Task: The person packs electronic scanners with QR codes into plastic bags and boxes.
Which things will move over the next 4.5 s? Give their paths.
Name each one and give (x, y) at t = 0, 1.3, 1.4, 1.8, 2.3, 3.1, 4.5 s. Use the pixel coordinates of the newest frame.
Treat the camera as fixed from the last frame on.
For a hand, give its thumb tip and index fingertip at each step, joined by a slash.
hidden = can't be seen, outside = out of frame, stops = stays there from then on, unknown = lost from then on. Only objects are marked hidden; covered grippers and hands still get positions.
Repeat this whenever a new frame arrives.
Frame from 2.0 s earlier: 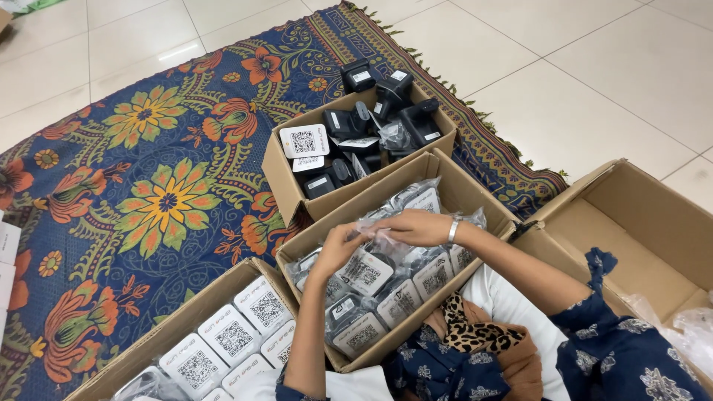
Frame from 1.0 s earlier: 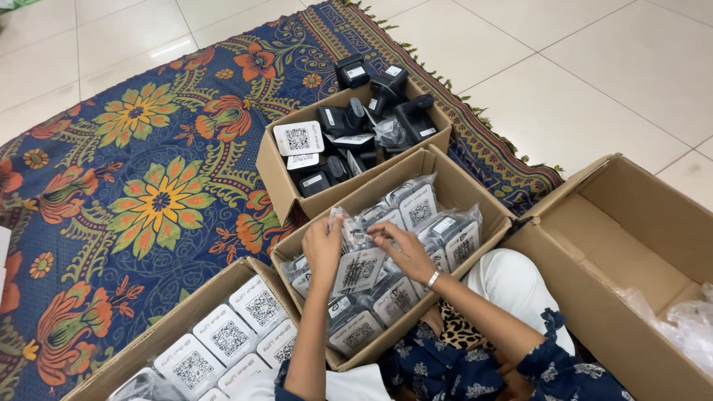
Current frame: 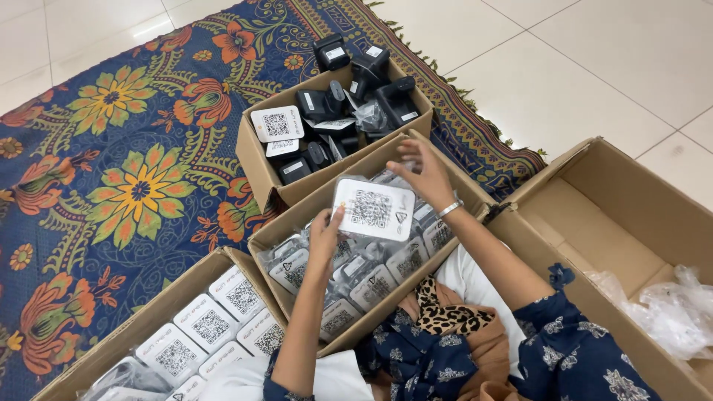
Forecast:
bagged scanner with white QR code face: (374, 209) (317, 275) (320, 274) (319, 262) stops
clear plastic bag: hidden hidden hidden hidden (595, 257) (609, 163) (371, 209)
left hand: (340, 209)/(347, 214) (302, 228)/(299, 222) (306, 228)/(302, 224) (349, 210)/(347, 201) (571, 197)/(573, 187) (549, 150)/(540, 137) (362, 179)/(368, 173)
right hand: (390, 167)/(403, 142) (324, 267)/(323, 248) (324, 267)/(332, 241) (368, 218)/(370, 203) (610, 208)/(616, 202) (625, 151)/(620, 157) (372, 220)/(364, 214)

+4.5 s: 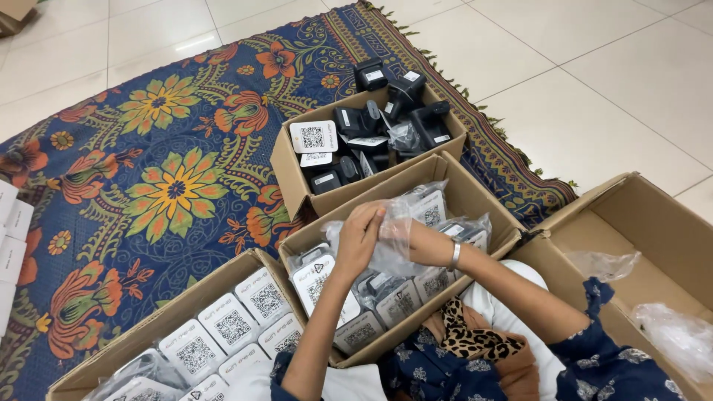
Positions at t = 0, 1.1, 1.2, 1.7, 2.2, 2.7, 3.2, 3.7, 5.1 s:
clear plastic bag: (387, 239) (393, 243) (370, 226) (349, 215) (324, 189) (293, 180) (306, 176) (317, 190) (361, 184)
black scanner with white QR code face: (313, 137) (313, 137) (313, 137) (313, 137) (313, 137) (313, 137) (304, 145) (348, 149) (408, 202)
left hand: (380, 208)/(387, 203) (350, 203)/(346, 203) (316, 194)/(313, 195) (364, 204)/(322, 179) (300, 200)/(297, 192) (267, 188)/(263, 173) (283, 185)/(279, 170) (297, 194)/(293, 180) (386, 238)/(400, 188)
right hand: (385, 249)/(377, 242) (376, 270)/(359, 196) (384, 253)/(373, 196) (368, 244)/(382, 186) (363, 166)/(352, 168) (324, 151)/(330, 143) (303, 149)/(305, 131) (362, 143)/(362, 147) (442, 209)/(437, 191)

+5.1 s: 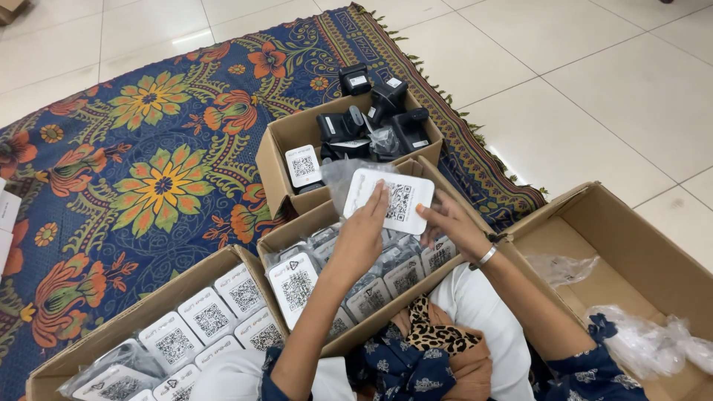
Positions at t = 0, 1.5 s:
clear plastic bag: (346, 183) (360, 230)
black scanner with white QR code face: (390, 200) (368, 252)
left hand: (370, 233)/(384, 188) (328, 221)/(325, 219)
right hand: (422, 208)/(419, 192) (369, 230)/(371, 224)

